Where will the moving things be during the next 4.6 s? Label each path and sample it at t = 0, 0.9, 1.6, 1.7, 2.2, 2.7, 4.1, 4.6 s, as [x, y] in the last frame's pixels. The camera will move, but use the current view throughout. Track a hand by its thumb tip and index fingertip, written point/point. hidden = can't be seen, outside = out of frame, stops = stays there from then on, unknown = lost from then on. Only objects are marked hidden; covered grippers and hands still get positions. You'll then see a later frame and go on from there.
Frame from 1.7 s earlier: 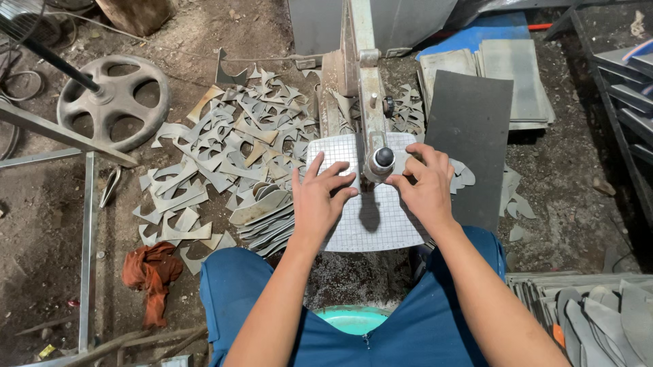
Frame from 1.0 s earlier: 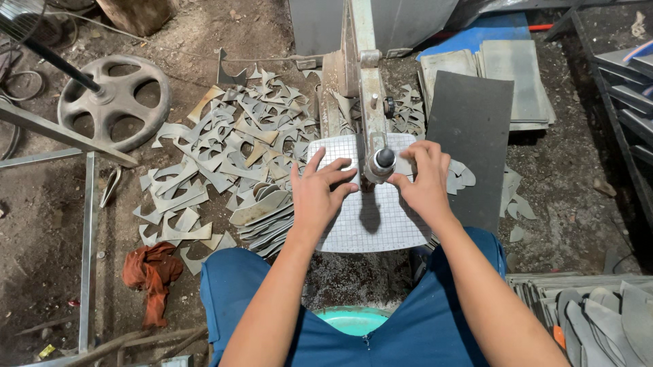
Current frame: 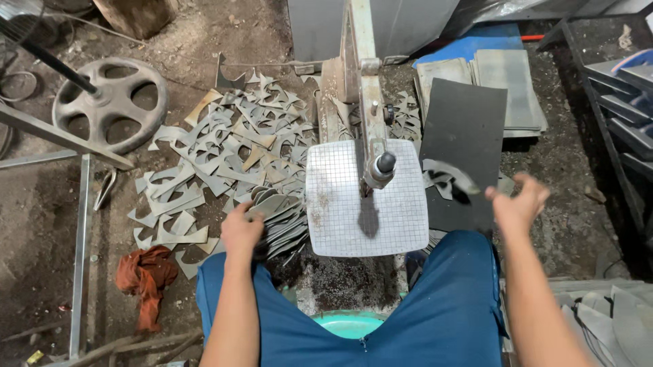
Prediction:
curved grey sheet piece: [269, 207] [283, 192] [372, 268] [390, 254] [385, 228] [380, 219] [378, 207] [378, 206]
left hand: [265, 207]/[253, 195] [260, 191]/[263, 188] [361, 242]/[360, 229] [351, 233]/[346, 215] [360, 255]/[357, 227] [351, 234]/[350, 219] [363, 226]/[354, 214] [363, 225]/[353, 212]
right hand: [483, 182]/[515, 165] [450, 226]/[457, 221] [386, 267]/[382, 257] [408, 261]/[404, 254] [373, 248]/[363, 252] [395, 232]/[402, 209] [391, 220]/[395, 199] [390, 219]/[395, 199]

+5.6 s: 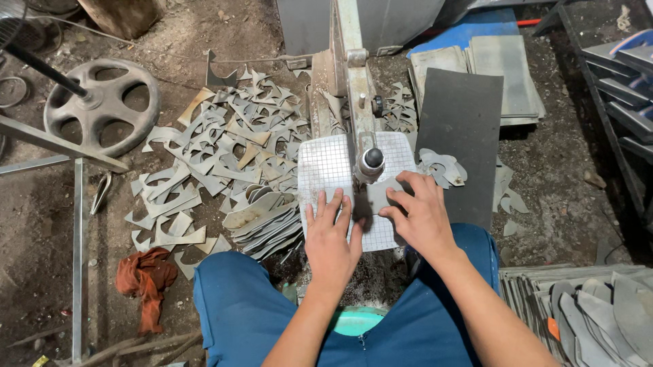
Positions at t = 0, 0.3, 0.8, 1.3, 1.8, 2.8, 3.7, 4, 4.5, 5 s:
left hand: [359, 223]/[348, 199] [358, 219]/[348, 197] [359, 216]/[346, 190] [356, 215]/[343, 186] [354, 214]/[333, 181] [352, 204]/[338, 169] [350, 197]/[345, 160] [351, 194]/[348, 158] [369, 243]/[359, 219] [378, 240]/[355, 211]
right hand: [383, 212]/[390, 194] [382, 212]/[390, 193] [380, 213]/[390, 198] [375, 215]/[389, 202] [374, 214]/[386, 207] [370, 217]/[374, 204] [374, 229]/[378, 208] [372, 228]/[376, 209] [373, 226]/[374, 207] [376, 229]/[380, 189]

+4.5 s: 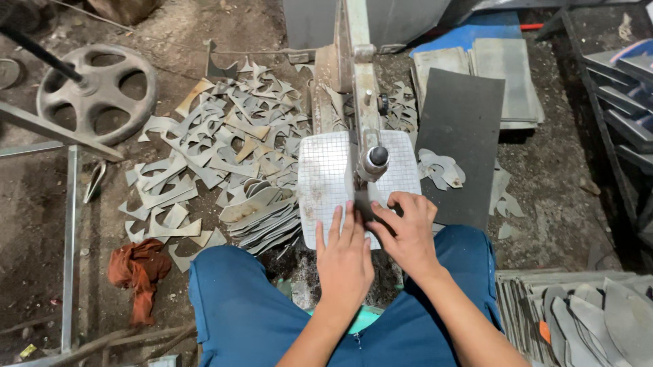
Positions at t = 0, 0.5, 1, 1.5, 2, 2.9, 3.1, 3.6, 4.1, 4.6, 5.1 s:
curved grey sheet piece: [361, 197] [365, 196] [364, 198] [364, 194] [363, 193] [362, 190] [362, 190] [362, 188] [361, 186] [364, 185] [367, 182]
left hand: [366, 242]/[358, 218] [376, 239]/[354, 209] [369, 236]/[349, 205] [365, 233]/[345, 200] [364, 226]/[342, 195] [361, 221]/[341, 190] [360, 220]/[340, 189] [357, 216]/[341, 185] [360, 214]/[340, 183] [355, 212]/[341, 182] [354, 209]/[342, 184]
right hand: [371, 225]/[374, 206] [375, 228]/[380, 188] [369, 228]/[379, 189] [363, 227]/[379, 181] [365, 222]/[377, 184] [361, 221]/[379, 183] [364, 219]/[377, 182] [359, 217]/[378, 174] [368, 221]/[382, 179] [373, 194]/[388, 168] [373, 190]/[389, 167]

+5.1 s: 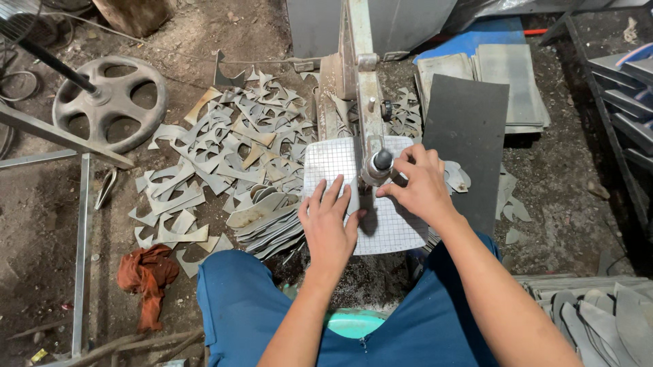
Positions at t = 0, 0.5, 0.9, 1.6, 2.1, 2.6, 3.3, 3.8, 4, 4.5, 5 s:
curved grey sheet piece: [371, 187] [374, 185] [377, 184] [382, 180] [386, 177] [390, 176] [392, 174] [394, 171] [395, 169] [396, 162] [413, 148]
left hand: [359, 214]/[347, 189] [359, 211]/[349, 186] [359, 210]/[349, 183] [359, 208]/[349, 179] [358, 205]/[350, 178] [357, 203]/[351, 176] [357, 200]/[350, 172] [357, 197]/[350, 171] [357, 196]/[351, 170] [355, 194]/[331, 152] [315, 169]/[303, 152]
right hand: [378, 195]/[394, 172] [377, 194]/[397, 177] [377, 194]/[395, 174] [378, 192]/[395, 171] [378, 193]/[395, 170] [378, 191]/[397, 168] [379, 189]/[398, 169] [380, 187]/[400, 169] [382, 187]/[401, 171] [385, 184]/[402, 172] [413, 163]/[441, 150]

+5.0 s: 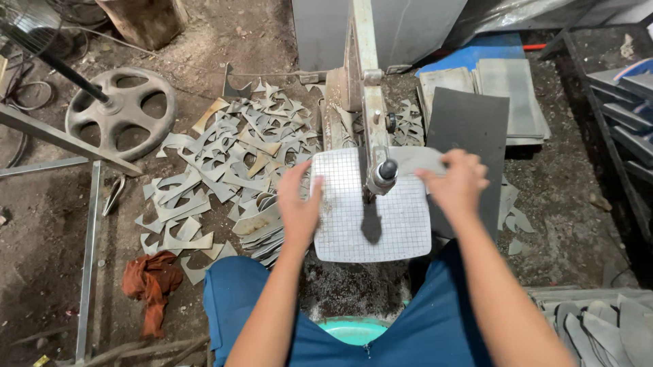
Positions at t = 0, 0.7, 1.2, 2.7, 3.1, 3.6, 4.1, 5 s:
curved grey sheet piece: [416, 159] [457, 184] stops
curved grey sheet piece: [258, 219] [263, 217] [357, 279] [384, 214] [384, 209] stops
left hand: [321, 178]/[309, 161] [261, 209]/[253, 209] [317, 281]/[329, 271] [362, 236]/[358, 221] [362, 231]/[358, 217] stops
right hand: [415, 173]/[443, 160] [458, 228]/[469, 222] [443, 238]/[429, 239] [391, 234]/[397, 213] [390, 228]/[396, 208] stops

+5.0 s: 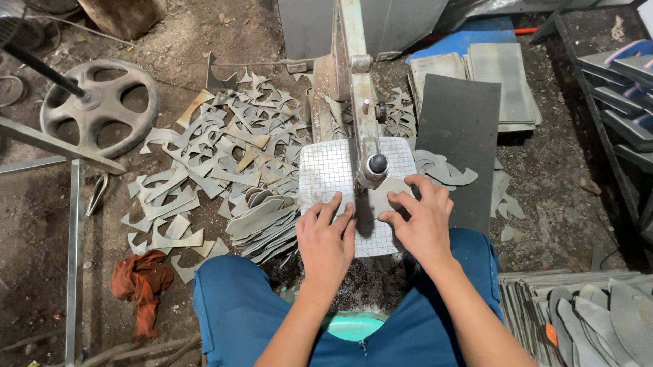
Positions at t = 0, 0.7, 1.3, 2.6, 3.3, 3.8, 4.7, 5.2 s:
left hand: [352, 223]/[349, 206] [362, 219]/[349, 199] [355, 219]/[345, 189] [351, 202]/[339, 169] [349, 197]/[340, 165] [348, 195]/[342, 162] [365, 231]/[343, 201] [375, 239]/[355, 211]
right hand: [381, 217]/[392, 199] [378, 217]/[391, 203] [373, 217]/[390, 209] [364, 220]/[381, 215] [381, 229]/[385, 215] [377, 227]/[383, 214] [382, 230]/[381, 214] [380, 231]/[389, 202]

